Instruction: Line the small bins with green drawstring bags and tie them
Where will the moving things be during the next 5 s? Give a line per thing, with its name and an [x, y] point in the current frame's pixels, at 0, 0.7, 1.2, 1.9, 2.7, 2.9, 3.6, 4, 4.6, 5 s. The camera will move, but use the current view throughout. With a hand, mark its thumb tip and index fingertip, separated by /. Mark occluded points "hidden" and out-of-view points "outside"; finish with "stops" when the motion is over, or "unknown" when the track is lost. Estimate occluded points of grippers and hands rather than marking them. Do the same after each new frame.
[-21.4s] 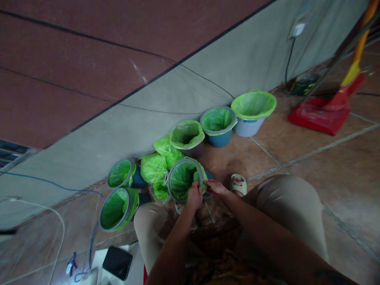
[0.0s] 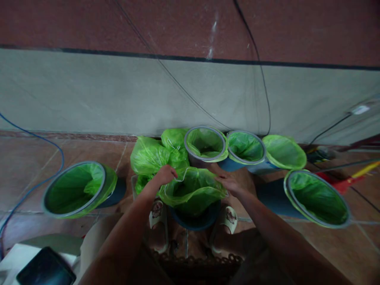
green drawstring bag: [193, 192] [197, 189] [197, 191] [196, 195] [194, 200] [194, 203] [200, 203] [200, 199] [203, 206] [194, 200]
left hand: [170, 177]/[177, 179] [165, 174]/[166, 172] [169, 178]/[171, 177] [167, 171]/[170, 169] [180, 157]/[180, 154] [194, 162]/[195, 159] [212, 173]/[214, 178] [203, 166]/[203, 168] [227, 203]/[222, 207] [203, 172]/[204, 177]
right hand: [215, 177]/[216, 178] [231, 173]/[230, 172] [222, 181]/[223, 179] [220, 199]/[219, 196] [230, 172]/[226, 162] [228, 164]/[224, 154] [220, 164]/[219, 163] [221, 164]/[220, 157] [219, 161]/[219, 157] [205, 175]/[208, 182]

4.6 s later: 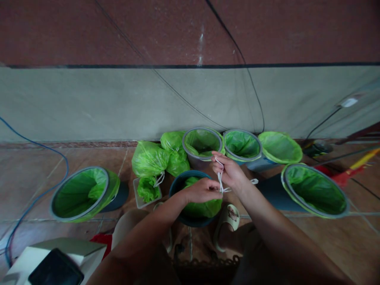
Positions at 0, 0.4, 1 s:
green drawstring bag: [201, 200] [193, 197] [195, 198]
left hand: [223, 196]/[219, 200] [200, 170]/[201, 174] [204, 178]/[208, 178]
right hand: [213, 157]/[213, 154] [202, 172]/[205, 178] [203, 172]/[200, 175]

